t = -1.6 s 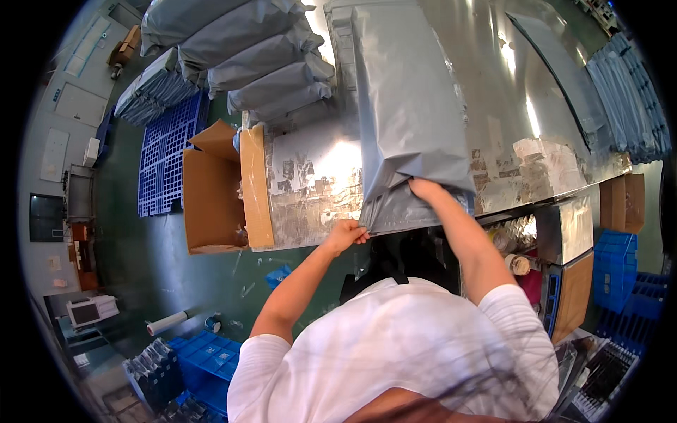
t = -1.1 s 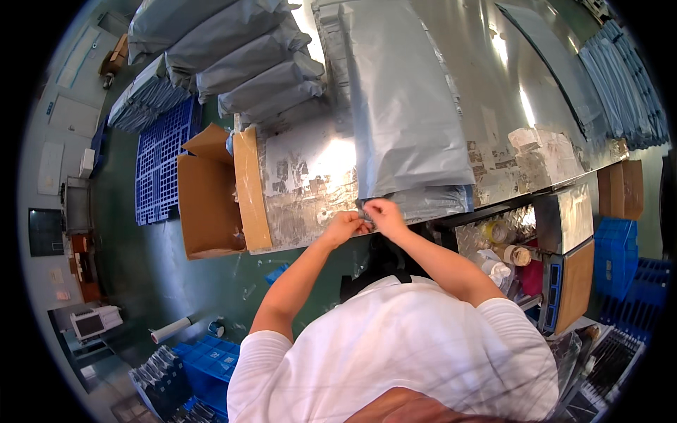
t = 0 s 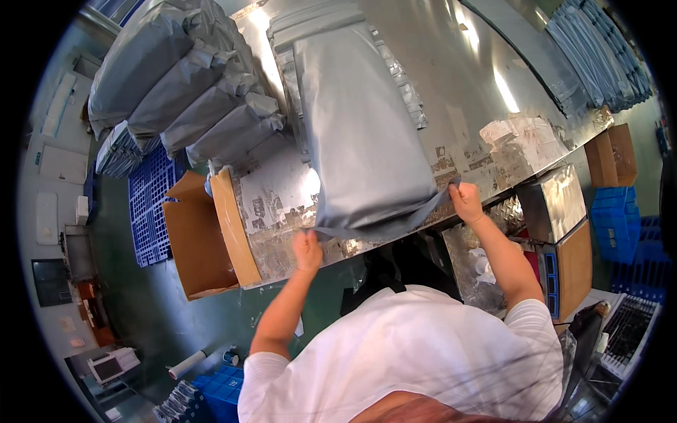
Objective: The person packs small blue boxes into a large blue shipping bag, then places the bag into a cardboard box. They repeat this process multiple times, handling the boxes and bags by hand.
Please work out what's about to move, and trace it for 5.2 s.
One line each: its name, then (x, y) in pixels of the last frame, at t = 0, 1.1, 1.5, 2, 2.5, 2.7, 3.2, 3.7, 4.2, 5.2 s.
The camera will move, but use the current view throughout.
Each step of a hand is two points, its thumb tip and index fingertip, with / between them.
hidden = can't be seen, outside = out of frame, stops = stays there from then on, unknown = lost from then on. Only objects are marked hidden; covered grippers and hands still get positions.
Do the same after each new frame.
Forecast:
filled gray shipping bag: (362, 137) (370, 134) (299, 46) (121, 29) (108, 37) stops
stack of flat gray mailer bags: (312, 23) (312, 23) (312, 23) (312, 23) (312, 23) (338, 77) (339, 69) (339, 75) (336, 70) (347, 69)
left hand: (314, 228)/(315, 234) (357, 208)/(331, 177) (275, 202)/(213, 137) unknown
right hand: (449, 186)/(454, 194) (430, 174)/(408, 186) (408, 103)/(371, 108) unknown

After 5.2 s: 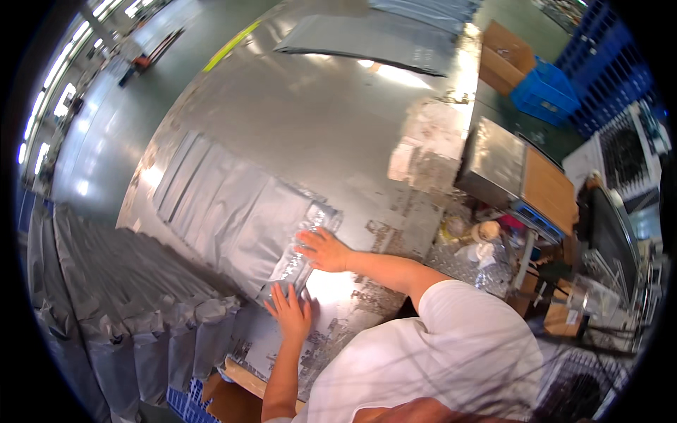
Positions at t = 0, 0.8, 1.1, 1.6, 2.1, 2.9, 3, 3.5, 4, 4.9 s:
stack of flat gray mailer bags: (243, 217) (239, 237) (239, 237) hidden hidden hidden hidden hidden hidden hidden
small open cardboard box with dark contents: hidden hidden hidden hidden (512, 299) (512, 299) (512, 299) (503, 300) (482, 341) (469, 344)
blue spool with white ends: hidden hidden hidden hidden hidden (552, 274) (552, 274) (552, 274) (552, 274) (537, 280)
left hand: (307, 304)/(290, 287) (387, 391)/(376, 386) (466, 389)/(461, 389) (479, 384)/(478, 382) (486, 370)/(487, 366) (522, 285)/(525, 278) (526, 272)/(529, 265) (538, 267)/(544, 264) (526, 271)/(525, 273) (517, 269)/(516, 273)
right hand: (313, 265)/(298, 248) (395, 310)/(375, 306) (398, 298)/(375, 301) (355, 343)/(340, 352) outside (464, 373)/(464, 370) (466, 371)/(466, 368) (484, 334)/(484, 330) (471, 386)/(473, 379) (471, 386)/(472, 380)

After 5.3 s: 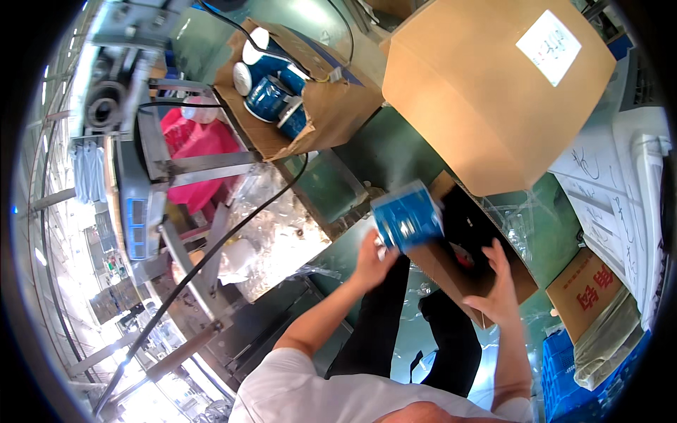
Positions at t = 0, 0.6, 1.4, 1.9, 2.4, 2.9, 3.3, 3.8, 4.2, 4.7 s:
torn cardboard box with blue stripe: (296, 93) (292, 93) (321, 122) stops
blue spool with white ends: (406, 217) (469, 321) (415, 285) (414, 290) (416, 316) outside hidden hidden hidden hidden
pair of blue spools with white ends: (255, 59) (255, 59) (255, 59) (288, 106) (285, 111) (345, 161) (498, 386) hidden hidden hidden
blue spool with white ends: (267, 98) (267, 98) (267, 98) (267, 98) (267, 98) (267, 98) (267, 98) (267, 98) (267, 98) (304, 139)
left hand: (399, 246)/(393, 235) (314, 123)/(307, 99) (336, 143)/(338, 132) (288, 101)/(265, 115) (286, 103)/(273, 108) (334, 194)/(316, 167) (497, 389)/(510, 375) unknown
right hand: (463, 301)/(498, 241) (484, 321)/(493, 296) (446, 292)/(457, 272) (442, 300)/(455, 281) (433, 332)/(457, 308) (474, 386)/(474, 376) outside (436, 407)/(435, 398) (465, 390)/(467, 384) (393, 342)/(397, 329)

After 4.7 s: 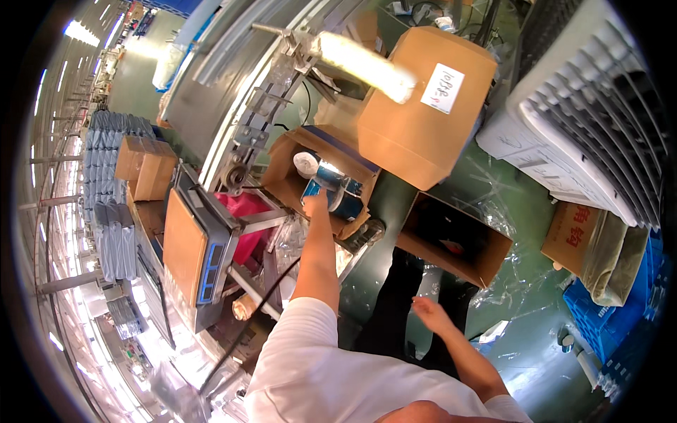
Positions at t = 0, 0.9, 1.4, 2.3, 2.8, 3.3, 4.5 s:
blue spool with white ends: (314, 192) (404, 247) (428, 289) (625, 344) hidden hidden hidden
blue spool with white ends: (346, 204) (346, 204) (353, 202) (494, 309) (617, 345) hidden hidden
blue spool with white ends: hidden (328, 192) (328, 192) (328, 192) (328, 192) (333, 191) (431, 265)
left hand: (324, 189)/(308, 200) (396, 274)/(382, 240) (355, 202)/(341, 188) (488, 317)/(490, 292) (496, 302)/(497, 291) (331, 183)/(320, 185) (341, 192)/(341, 196)
right hand: (414, 309)/(414, 300) (431, 240)/(413, 243) (450, 277)/(436, 268) (572, 360)/(571, 342) (603, 363)/(600, 349) (471, 326)/(463, 321) (456, 275)/(441, 266)

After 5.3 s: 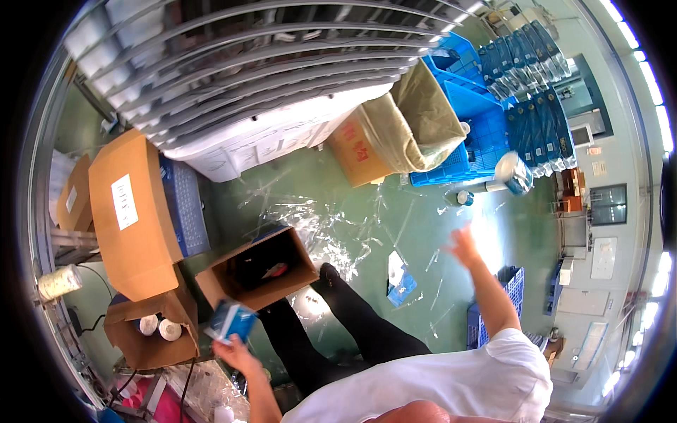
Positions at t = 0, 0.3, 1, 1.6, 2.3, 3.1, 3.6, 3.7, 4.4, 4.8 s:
blue spool with white ends: (514, 173) (486, 139) hidden hidden hidden hidden hidden hidden hidden hidden
blue spool with white ends: (231, 323) (390, 283) hidden hidden hidden hidden hidden hidden hidden hidden
blue spool with white ends: (149, 325) (149, 325) (149, 325) (145, 325) (145, 325) (274, 311) (314, 318) (309, 319) (489, 117) hidden
blue spool with white ends: (170, 329) (170, 329) (170, 329) (170, 329) (170, 329) (160, 333) (172, 327) (161, 331) (382, 304) (494, 173)
left hand: (233, 335)/(219, 334) (383, 295)/(369, 279) (198, 323)/(190, 325) (155, 324)/(138, 324) (150, 327)/(142, 332) (167, 332)/(154, 338) (172, 326)/(161, 330) (160, 333)/(159, 345) (361, 315)/(361, 298) (326, 290)/(322, 282)
right hand: (462, 231)/(461, 223) (411, 275)/(393, 275) (438, 221)/(429, 224) (331, 308)/(334, 305) (332, 312)/(331, 307) (279, 310)/(276, 304) (316, 315)/(317, 310) (315, 315)/(311, 313) (411, 278)/(392, 274) (516, 208)/(493, 201)

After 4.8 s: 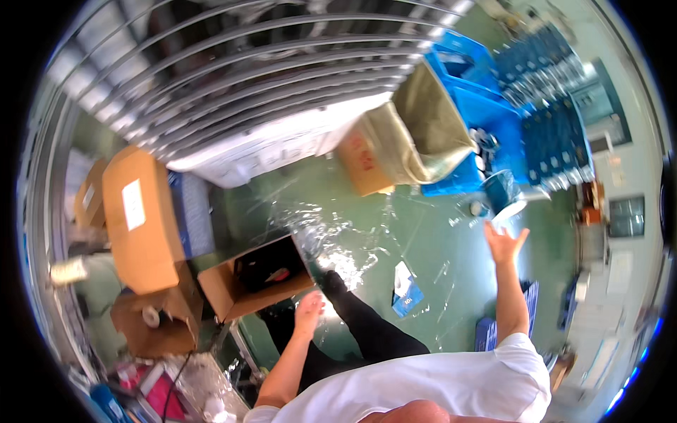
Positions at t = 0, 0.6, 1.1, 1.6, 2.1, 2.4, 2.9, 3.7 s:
pair of blue spools with white ends: hidden (169, 304) (171, 303) (169, 307) (149, 330) (253, 332) (493, 242) hidden
left hand: (319, 300)/(317, 292) (169, 302)/(166, 312) (170, 290)/(169, 298) (162, 296)/(174, 298) (153, 342)/(159, 342) (231, 325)/(224, 316) (484, 222)/(478, 216) (178, 330)/(173, 329)
right hand: (524, 234)/(501, 225) (335, 308)/(333, 312) (325, 317)/(330, 316) (331, 321)/(335, 320) (304, 325)/(299, 316) (291, 325)/(282, 300) (492, 261)/(471, 247) (337, 341)/(332, 333)

